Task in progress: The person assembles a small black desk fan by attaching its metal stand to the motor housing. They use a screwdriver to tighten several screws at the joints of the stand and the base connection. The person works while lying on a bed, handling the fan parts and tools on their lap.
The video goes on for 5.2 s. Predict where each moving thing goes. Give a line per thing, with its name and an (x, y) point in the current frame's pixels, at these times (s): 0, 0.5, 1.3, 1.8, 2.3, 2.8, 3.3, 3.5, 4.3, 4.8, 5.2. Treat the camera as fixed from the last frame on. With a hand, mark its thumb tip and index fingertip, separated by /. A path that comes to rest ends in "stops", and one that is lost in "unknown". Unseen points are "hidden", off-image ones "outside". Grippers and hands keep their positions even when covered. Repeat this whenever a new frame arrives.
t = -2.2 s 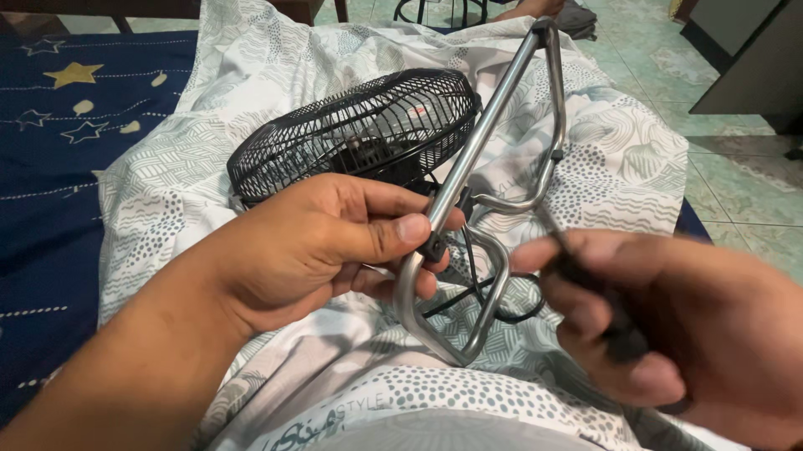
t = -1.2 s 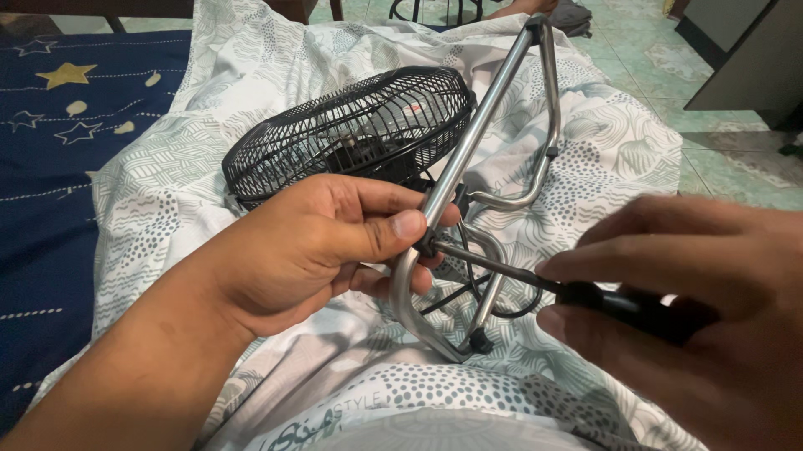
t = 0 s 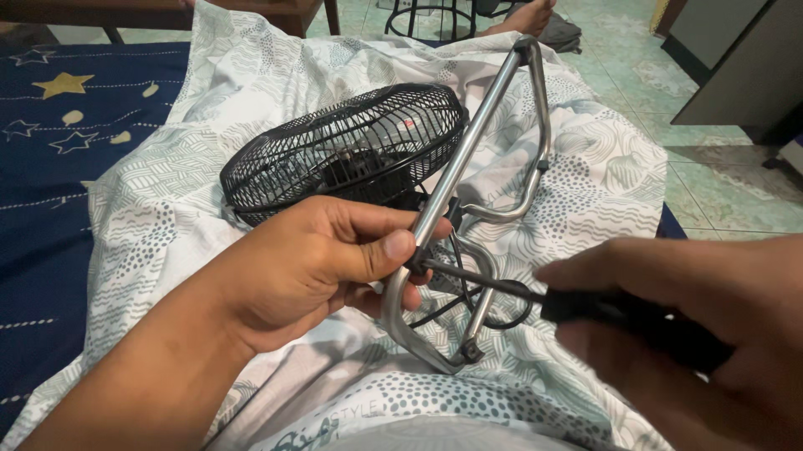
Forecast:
black-handled screwdriver: (571, 306) (569, 301) (565, 303) (554, 327) (556, 329) (547, 303) (564, 295) (564, 295) (554, 325) (547, 326) (549, 338)
left hand: (409, 237)/(442, 238) (410, 236)/(440, 238) (407, 236)/(440, 236) (408, 240)/(441, 236) (407, 243)/(440, 237) (404, 240)/(437, 235) (405, 243)/(439, 238) (403, 242)/(435, 241) (407, 250)/(440, 245) (405, 260)/(437, 250) (397, 266)/(433, 248)
right hand: (542, 324)/(536, 275) (573, 306)/(583, 299) (547, 318)/(581, 307) (556, 361)/(564, 323) (563, 359)/(567, 318) (550, 303)/(542, 319) (571, 331)/(542, 286) (570, 306)/(530, 271) (543, 363)/(529, 301) (547, 342)/(525, 310) (555, 317)/(528, 353)

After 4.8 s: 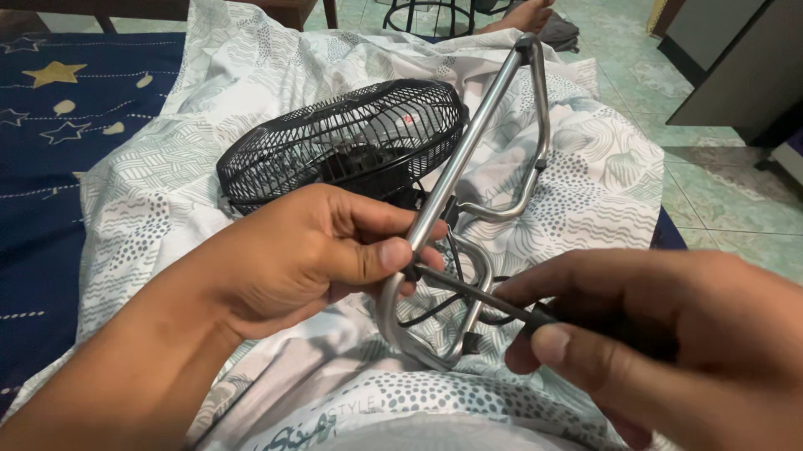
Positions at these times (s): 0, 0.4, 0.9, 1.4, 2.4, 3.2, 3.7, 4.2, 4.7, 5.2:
black-handled screwdriver: (546, 319) (548, 331) (578, 288) (493, 312) (526, 269) (507, 270) (503, 263) (571, 318) (568, 321) (556, 328)
left hand: (405, 250)/(437, 242) (397, 256)/(433, 239) (386, 219)/(437, 222) (445, 287)/(444, 300) (427, 265)/(443, 281) (437, 269)/(456, 257) (437, 266)/(463, 249) (434, 270)/(444, 281) (431, 273)/(445, 276) (433, 273)/(451, 276)
right hand: (546, 335)/(523, 304) (555, 310)/(526, 346) (544, 317)/(550, 296) (461, 353)/(482, 343) (476, 293)/(481, 264) (468, 277)/(471, 295) (482, 264)/(486, 295) (564, 344)/(572, 317) (563, 342)/(567, 308) (552, 340)/(527, 308)

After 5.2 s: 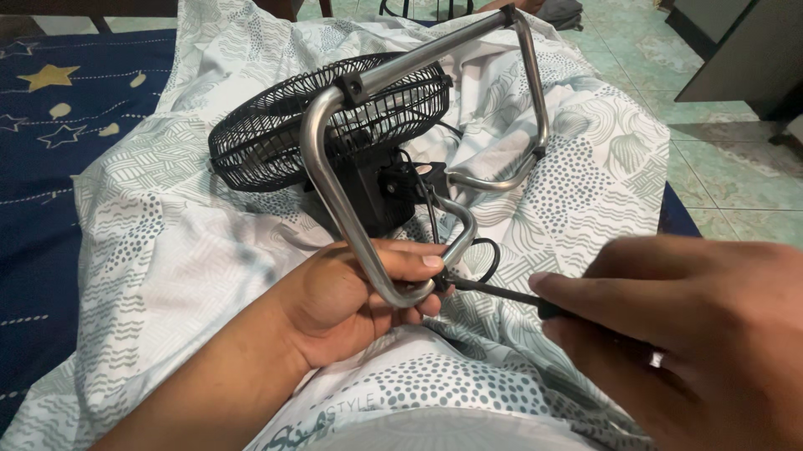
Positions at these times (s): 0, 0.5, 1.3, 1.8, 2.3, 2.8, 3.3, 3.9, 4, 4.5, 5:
black-handled screwdriver: (558, 312) (557, 312) (550, 341) (560, 320) (546, 313) (533, 322) (544, 313) (551, 317) (550, 314) (541, 321) (540, 323)
left hand: (429, 261)/(450, 263) (428, 262)/(445, 261) (427, 259)/(449, 269) (425, 257)/(444, 268) (425, 265)/(444, 273) (422, 261)/(445, 266) (421, 258)/(443, 259) (427, 242)/(443, 258) (431, 251)/(448, 262) (422, 257)/(443, 261) (425, 257)/(443, 262)
right hand: (554, 325)/(528, 292) (568, 343)/(558, 310) (535, 353)/(531, 283) (542, 331)/(548, 257) (564, 304)/(571, 285) (553, 341)/(552, 309) (555, 348)/(549, 305) (557, 346)/(552, 299) (566, 353)/(552, 307) (558, 324)/(556, 318) (563, 312)/(542, 328)

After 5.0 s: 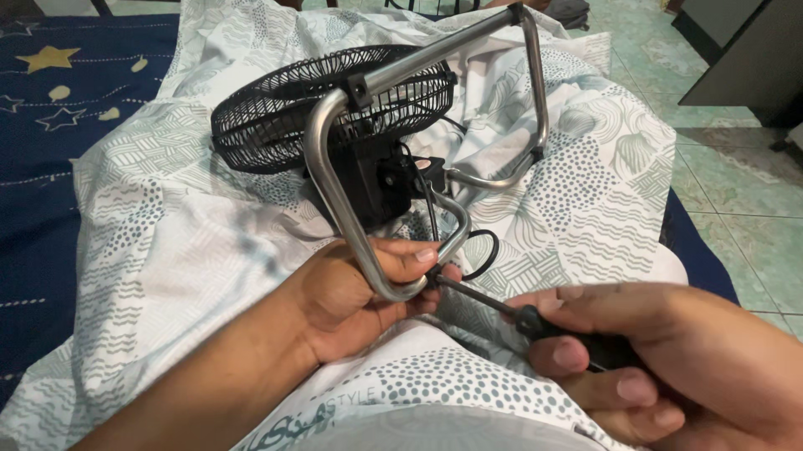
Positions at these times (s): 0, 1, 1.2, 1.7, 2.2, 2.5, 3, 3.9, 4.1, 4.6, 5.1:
black desk fan with metal stand: (365, 149) (361, 151) (361, 154) (356, 148) (342, 155) (342, 159) (336, 161) (358, 92) (378, 71) (309, 98) (259, 94)
black-handled screwdriver: (540, 324) (532, 330) (536, 335) (540, 323) (656, 219) (596, 167) (539, 178) (511, 91) (537, 13) (519, 29) (501, 45)
left hand: (425, 256)/(443, 261) (412, 248)/(429, 253) (416, 250)/(434, 256) (417, 249)/(433, 260) (242, 189)/(292, 274) (75, 63)/(210, 205) (149, 91)/(182, 154) outside/(256, 14) (232, 32)/(269, 41) outside outside
right hand: (563, 314)/(541, 329) (528, 298)/(536, 330) (510, 311)/(526, 339) (523, 293)/(516, 333) (626, 186)/(612, 209) (582, 129)/(561, 153) (521, 144)/(501, 181) (518, 13)/(487, 42) outside (270, 11)/(305, 7) (482, 23)/(464, 32)

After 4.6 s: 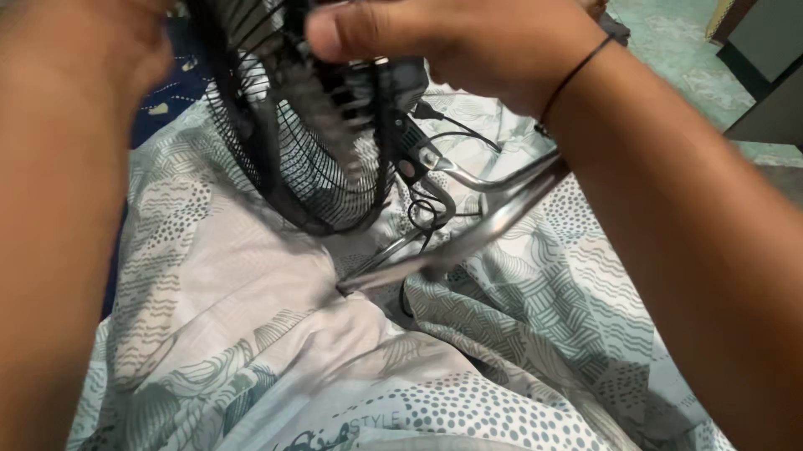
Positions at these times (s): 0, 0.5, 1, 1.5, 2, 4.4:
black desk fan with metal stand: (351, 113) (300, 103) (291, 132) (299, 140) (305, 140) hidden
black-handled screwdriver: (565, 64) (546, 78) (494, 210) stops
left hand: outside outside outside outside (198, 36)/(210, 44) unknown
right hand: (332, 36)/(360, 30) (525, 52)/(505, 59) (468, 236)/(473, 243) (440, 274)/(444, 294) (664, 105)/(637, 161) (462, 188)/(459, 198)

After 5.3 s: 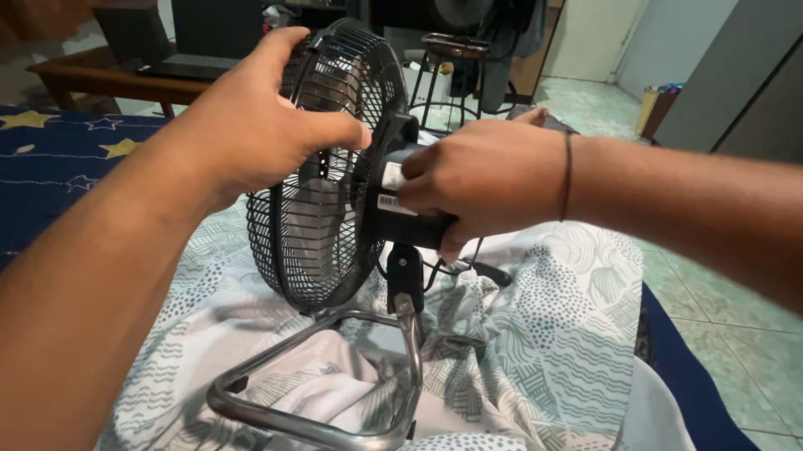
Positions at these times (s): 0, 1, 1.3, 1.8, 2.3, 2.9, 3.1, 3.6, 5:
black desk fan with metal stand: (366, 210) (364, 205) (358, 211) (335, 196) (329, 197) (341, 202) (341, 206) (357, 207) (358, 224)
left hand: (358, 140)/(317, 38) (352, 142)/(323, 38) (337, 143)/(302, 44) (294, 105)/(294, 93) (282, 106)/(273, 89) (309, 107)/(289, 72) (316, 112)/(291, 70) (337, 118)/(315, 91) (346, 147)/(327, 107)
right hand: (454, 263)/(431, 212) (438, 145)/(436, 144) (449, 157)/(437, 175) (424, 286)/(422, 281) (423, 228)/(434, 191) (420, 271)/(419, 259) (407, 281)/(400, 271) (443, 264)/(426, 259) (464, 289)/(449, 290)

